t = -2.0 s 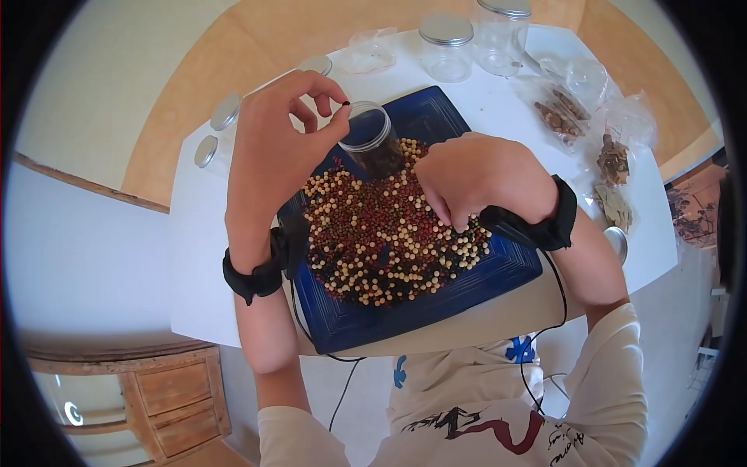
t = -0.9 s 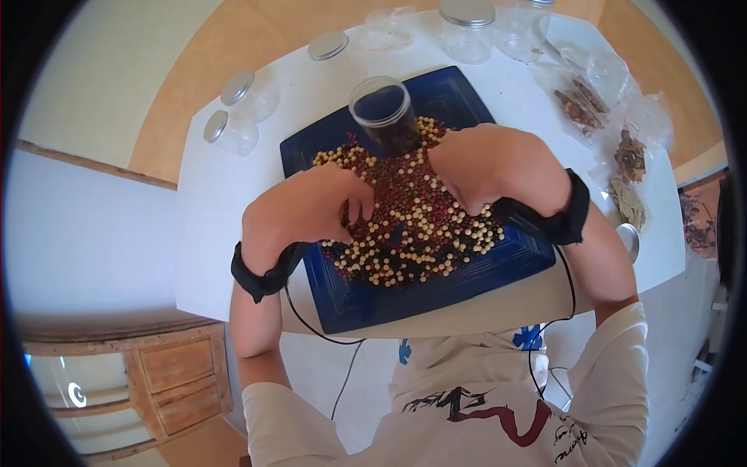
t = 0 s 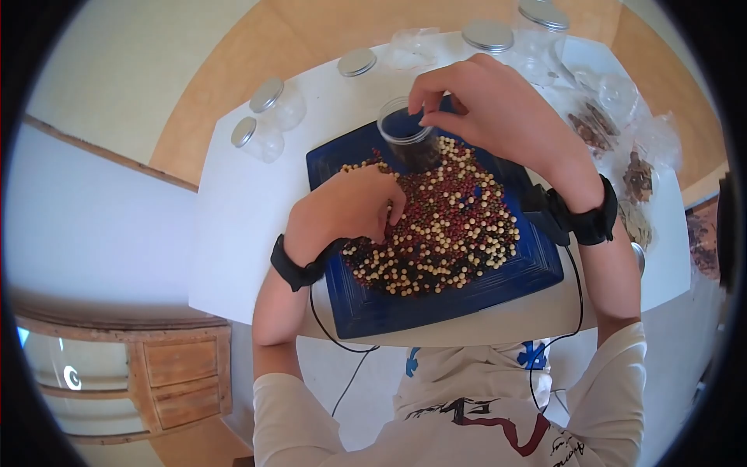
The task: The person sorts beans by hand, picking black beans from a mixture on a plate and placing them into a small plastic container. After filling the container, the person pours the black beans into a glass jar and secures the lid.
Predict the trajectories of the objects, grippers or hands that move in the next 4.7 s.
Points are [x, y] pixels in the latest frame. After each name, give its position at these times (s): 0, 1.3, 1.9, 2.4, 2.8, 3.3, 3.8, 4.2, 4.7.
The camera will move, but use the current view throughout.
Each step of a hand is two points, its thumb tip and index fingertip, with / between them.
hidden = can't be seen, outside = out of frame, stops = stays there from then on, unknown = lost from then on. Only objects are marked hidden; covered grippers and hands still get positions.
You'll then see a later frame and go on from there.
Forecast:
black bean: hidden hidden hidden hidden hidden hidden [371, 211] [378, 114] hidden
left hand: [375, 240]/[383, 225] [391, 136]/[396, 124] [382, 118]/[367, 120] [340, 223]/[347, 209] [347, 236]/[353, 222] [351, 233]/[353, 220] [360, 220]/[364, 211] [374, 123]/[372, 109] [384, 127]/[378, 117]
right hand: [434, 121]/[424, 106] [466, 209]/[467, 194] [455, 190]/[458, 179] [415, 114]/[426, 107] [415, 116]/[427, 110] [423, 128]/[435, 120] [439, 153]/[445, 145] [483, 212]/[481, 205] [493, 228]/[483, 211]

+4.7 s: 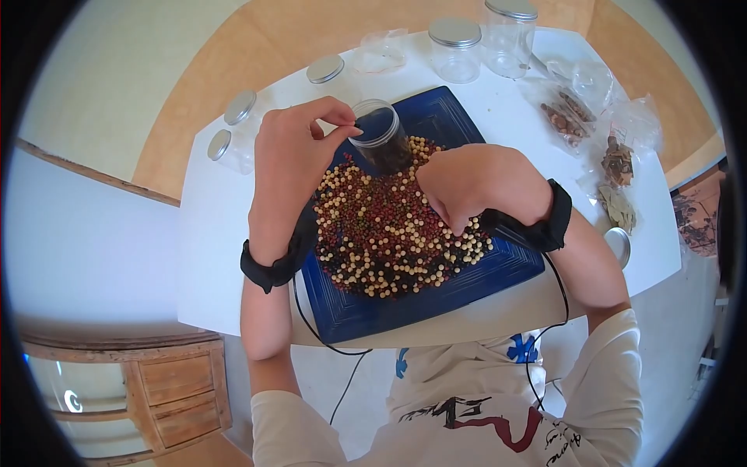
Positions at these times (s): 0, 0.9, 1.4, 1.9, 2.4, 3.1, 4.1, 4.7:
left hand: [351, 131]/[344, 121] [339, 239]/[349, 225] [342, 243]/[342, 232] [336, 140]/[335, 126] [360, 123]/[354, 113] [385, 146]/[382, 135] [396, 268]/[406, 253] [401, 266]/[406, 251]
right hand: [469, 224]/[458, 208] [379, 116]/[387, 111] [380, 138]/[387, 130] [449, 223]/[449, 224] [449, 222]/[444, 208] [450, 209]/[449, 191] [465, 220]/[459, 199] [408, 161]/[399, 155]

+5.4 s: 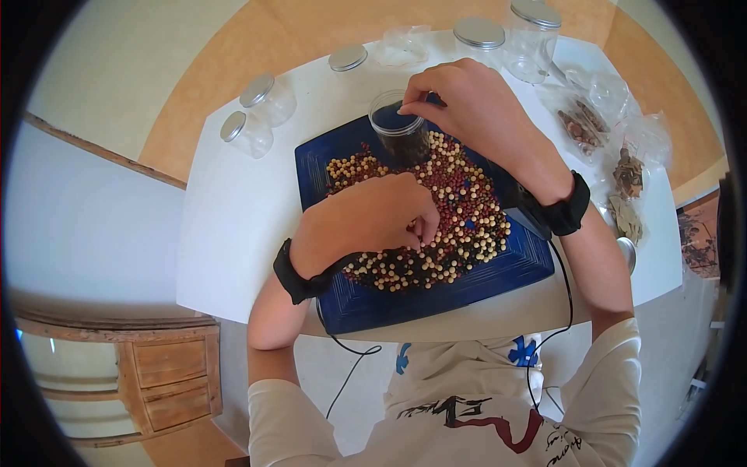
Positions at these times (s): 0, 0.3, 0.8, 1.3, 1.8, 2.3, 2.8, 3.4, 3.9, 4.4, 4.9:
black bean: hidden hidden hidden hidden hidden hidden hidden hidden hidden [447, 199] [390, 110]
left hand: [416, 243]/[422, 239] [416, 238]/[424, 231] [382, 113]/[382, 105] [391, 108]/[394, 100] [386, 111]/[392, 103] [394, 111]/[394, 102] [436, 237]/[438, 228] [436, 249]/[445, 241] [438, 245]/[439, 237] [437, 196]/[440, 187] [391, 117]/[378, 109]
right hand: [409, 107]/[416, 105] [407, 107]/[419, 104] [415, 109]/[428, 102] [498, 198]/[490, 182] [487, 205]/[484, 188] [497, 200]/[493, 179] [492, 206]/[483, 184] [410, 115]/[414, 113] [407, 109]/[414, 107] [501, 204]/[496, 186] [491, 215]/[484, 193]

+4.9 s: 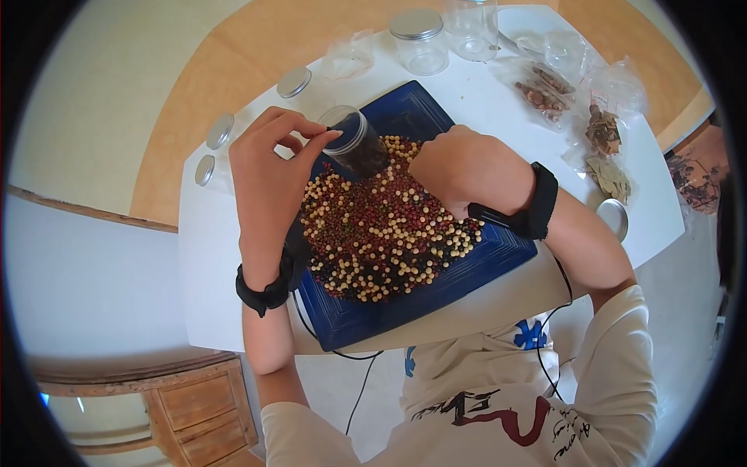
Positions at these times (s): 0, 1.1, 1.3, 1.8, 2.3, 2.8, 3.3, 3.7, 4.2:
left hand: [331, 137]/[317, 132] [364, 256]/[365, 245] [359, 266]/[363, 253] [368, 258]/[368, 243] [371, 255]/[369, 247] [362, 258]/[364, 249] [338, 217]/[330, 202] [342, 139]/[323, 140] [346, 132]/[325, 131]
right hand: [459, 207]/[446, 187] [352, 128]/[359, 122] [348, 128]/[357, 123] [338, 157]/[346, 148] [352, 174]/[361, 163] [386, 205]/[389, 200] [384, 240]/[388, 237] [376, 251]/[382, 246] [380, 245]/[384, 241]

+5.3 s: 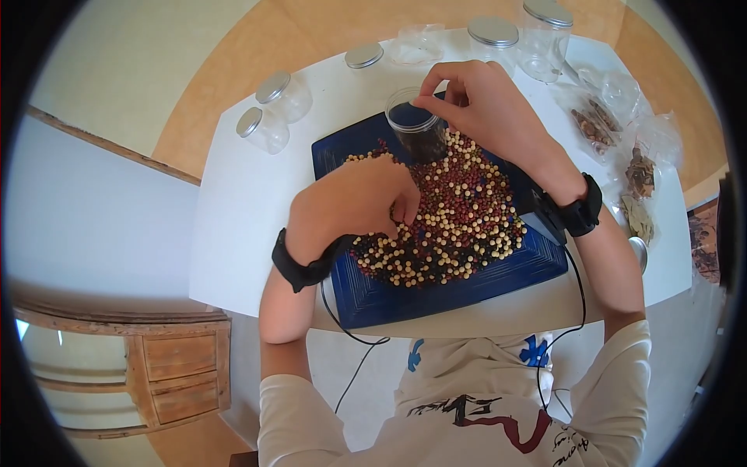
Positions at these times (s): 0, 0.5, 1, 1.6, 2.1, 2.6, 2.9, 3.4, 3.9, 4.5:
left hand: [395, 230]/[401, 217] [387, 241]/[396, 231] [394, 201]/[390, 189] [408, 99]/[383, 96] [396, 244]/[399, 231] [399, 252]/[400, 242] [388, 242]/[383, 232] [395, 74]/[375, 73] [382, 188]/[375, 179] [380, 221]/[391, 207]
right hand: [423, 105]/[431, 103] [416, 146]/[427, 138] [438, 215]/[437, 209] [440, 234]/[435, 228] [437, 193]/[436, 185] [422, 119]/[432, 114] [424, 219]/[421, 213] [421, 242]/[414, 235] [421, 175]/[414, 168] [423, 130]/[429, 121]

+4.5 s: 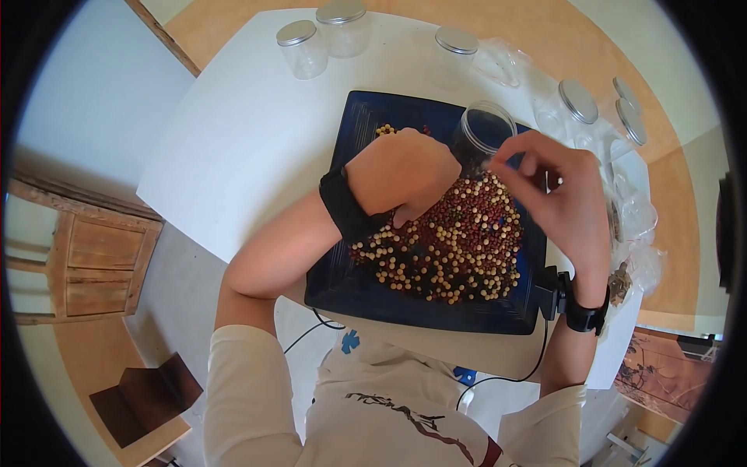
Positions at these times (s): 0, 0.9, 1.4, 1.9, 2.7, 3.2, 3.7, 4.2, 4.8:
left hand: [392, 209]/[410, 202] [395, 198]/[406, 183] [405, 189]/[417, 188] [488, 131]/[489, 118] [427, 225]/[440, 213] [419, 256]/[434, 249] [418, 253]/[432, 246] [414, 249]/[427, 238] [408, 245]/[428, 234]
right hand: [503, 161]/[514, 157] [428, 261]/[429, 253] [464, 250]/[467, 239] [489, 234]/[497, 224] [526, 131]/[526, 118] [510, 190]/[510, 179] [479, 257]/[475, 250] [476, 266]/[473, 259] [461, 266]/[455, 256]

